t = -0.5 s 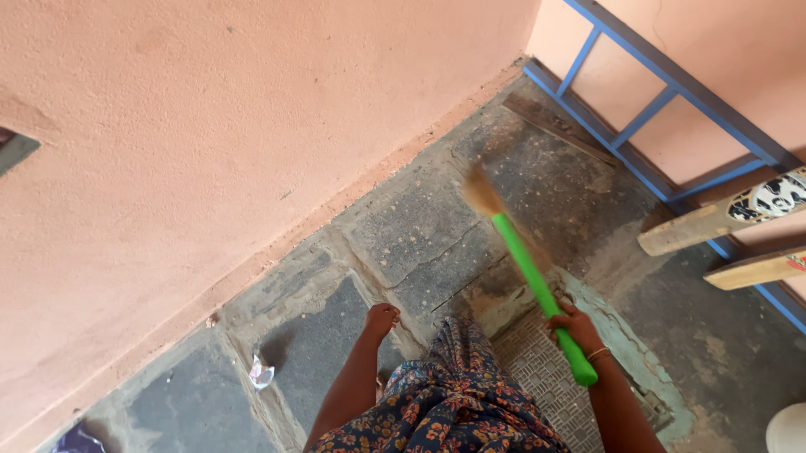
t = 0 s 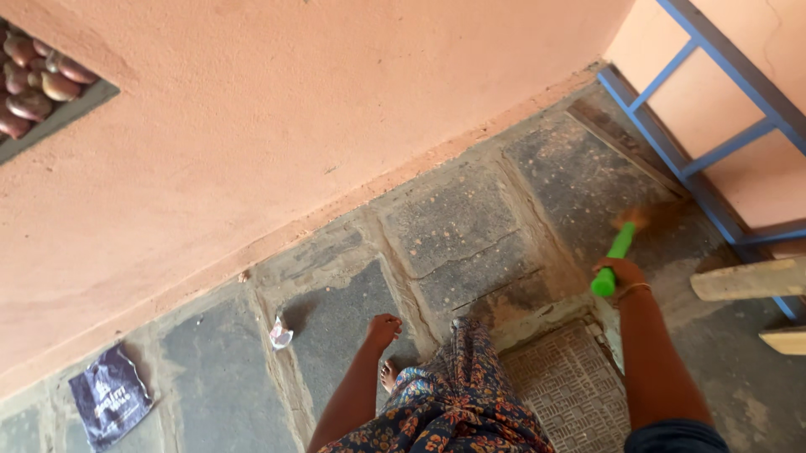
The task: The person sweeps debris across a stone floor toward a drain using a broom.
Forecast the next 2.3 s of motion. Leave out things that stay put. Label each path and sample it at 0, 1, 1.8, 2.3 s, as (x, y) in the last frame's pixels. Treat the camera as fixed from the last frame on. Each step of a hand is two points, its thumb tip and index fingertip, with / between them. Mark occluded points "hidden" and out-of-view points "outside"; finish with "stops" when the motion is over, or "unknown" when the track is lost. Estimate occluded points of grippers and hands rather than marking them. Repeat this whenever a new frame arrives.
grass broom with green handle: (621, 243) (531, 264) (404, 317) (462, 289)
left hand: (403, 316)/(406, 316) (411, 301)/(413, 301) (361, 313)/(363, 314) (327, 321)/(330, 322)
right hand: (591, 258)/(596, 257) (582, 338)/(571, 302) (453, 380)/(448, 342) (480, 349)/(495, 321)

